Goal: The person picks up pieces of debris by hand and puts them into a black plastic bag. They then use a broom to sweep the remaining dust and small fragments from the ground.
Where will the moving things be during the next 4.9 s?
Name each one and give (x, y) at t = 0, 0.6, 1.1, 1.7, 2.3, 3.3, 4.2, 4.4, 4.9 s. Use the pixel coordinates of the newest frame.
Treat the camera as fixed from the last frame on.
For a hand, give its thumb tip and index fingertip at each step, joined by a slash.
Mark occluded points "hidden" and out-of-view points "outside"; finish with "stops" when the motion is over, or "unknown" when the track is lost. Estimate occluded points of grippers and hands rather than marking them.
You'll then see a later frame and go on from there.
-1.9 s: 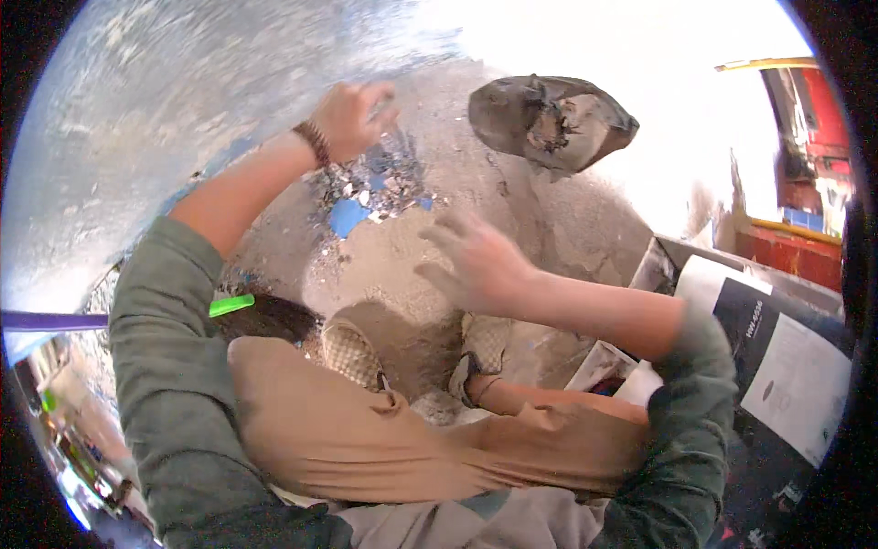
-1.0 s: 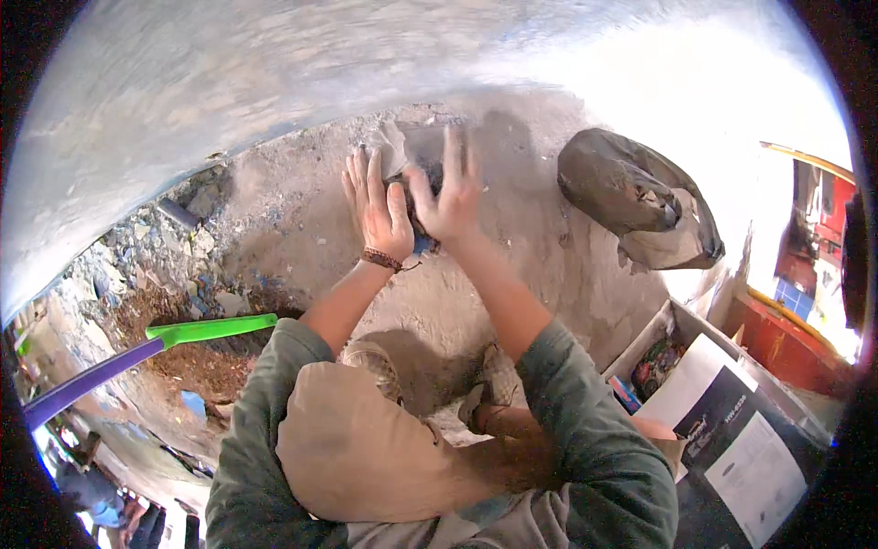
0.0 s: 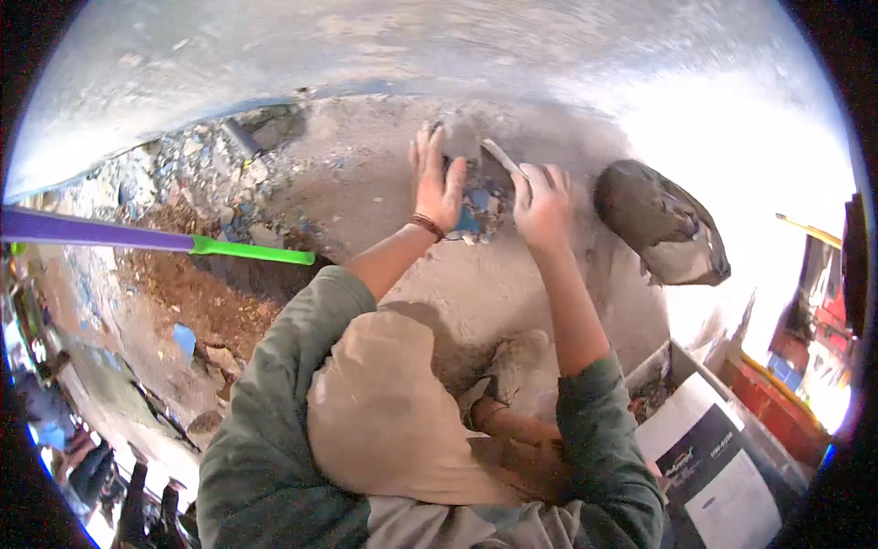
black plastic bag: (658, 224) (658, 224) (658, 224) (658, 224) (658, 224) (658, 224) (664, 216) (681, 227) (657, 216)
flat grey sheet fragment: (499, 159) (535, 187) (691, 278) hidden hidden hidden hidden hidden hidden
bunch of debris with a large blue flake: (473, 214) (473, 214) (473, 214) (473, 214) (456, 192) (474, 187) (692, 240) (665, 209) hidden
left hand: (462, 160)/(442, 126) (455, 157)/(436, 127) (459, 157)/(435, 121) (448, 141)/(436, 108) (449, 150)/(452, 134) (472, 134)/(468, 114) (651, 199)/(657, 179) (656, 199)/(667, 163) (554, 119)/(562, 98)
right hand: (525, 170)/(528, 165) (565, 197)/(576, 179) (716, 283)/(726, 273) (498, 213)/(553, 192) (438, 196)/(462, 139) (465, 182)/(479, 161) (681, 222)/(667, 232) (674, 186)/(660, 183) (679, 194)/(686, 190)

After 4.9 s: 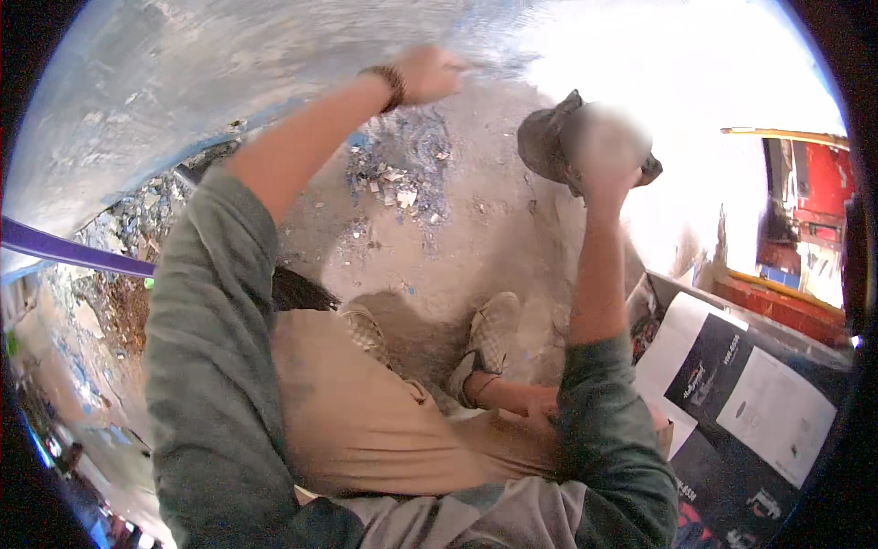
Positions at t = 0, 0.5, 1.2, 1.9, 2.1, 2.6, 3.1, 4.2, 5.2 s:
handful of dust and small paint chips: (398, 181) (403, 180) (382, 153) (385, 154) (378, 164) (455, 191) hidden hidden hidden
left hand: (457, 87)/(463, 69) (385, 147)/(345, 123) (385, 142)/(365, 110) (373, 142)/(375, 124) (359, 143)/(372, 123) (450, 150)/(458, 140) (601, 143)/(588, 145) (357, 222)/(323, 200) (373, 215)/(344, 183)
right hand: (594, 117)/(602, 114) (414, 170)/(450, 140) (378, 143)/(375, 115) (375, 142)/(382, 121) (381, 137)/(381, 128) (464, 158)/(454, 147) (565, 137)/(564, 135) (348, 165)/(372, 116) (411, 179)/(390, 167)

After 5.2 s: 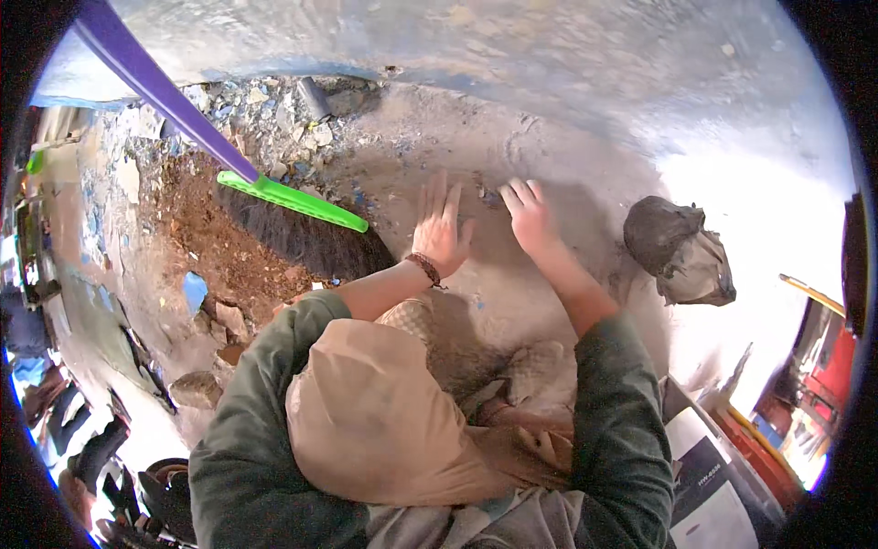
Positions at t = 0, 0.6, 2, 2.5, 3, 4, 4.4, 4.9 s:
black plastic bag: (678, 250) (678, 250) (719, 255) (609, 458) (247, 476) (132, 328) stops
small pinch of blue chips: (491, 198) (701, 258) hidden hidden hidden hidden hidden hidden
left hand: (473, 219)/(460, 177) (492, 224)/(483, 185) (679, 227)/(614, 132) (596, 439)/(555, 416) (238, 493)/(261, 498) (147, 370)/(148, 361) (151, 381)/(156, 377) (154, 382)/(163, 379)
right hand: (519, 203)/(506, 183) (700, 235)/(697, 221) (756, 317)/(754, 307) (669, 445)/(668, 433) (355, 460)/(380, 427) (212, 303)/(190, 287) (223, 284)/(202, 277) (232, 289)/(208, 281)

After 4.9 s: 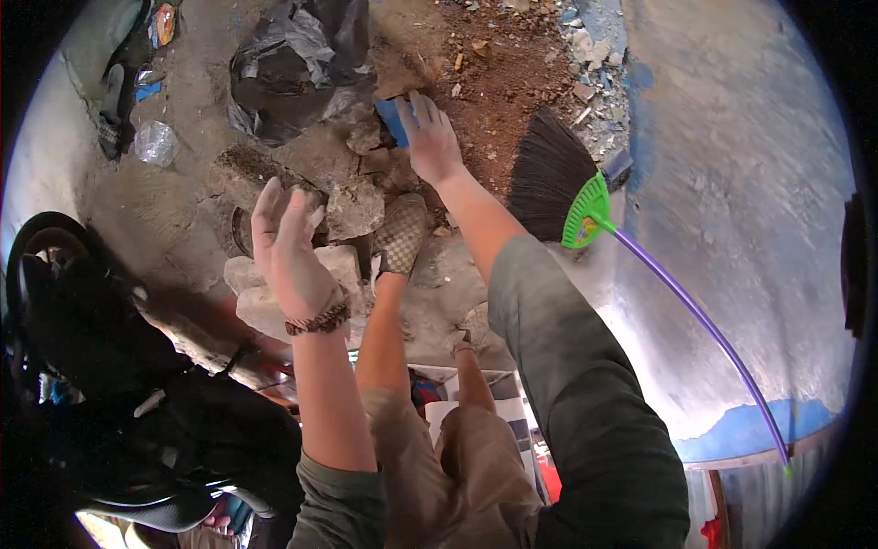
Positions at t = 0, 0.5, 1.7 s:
broom with purple handle and green head: (587, 213) (587, 213) (654, 342)
large blue shard: (394, 119) (397, 129) (699, 461)
left hand: (293, 192)/(275, 177) (315, 226)/(313, 210) (650, 466)/(658, 456)
right hand: (414, 131)/(400, 96) (411, 148)/(407, 128) (675, 363)/(666, 354)

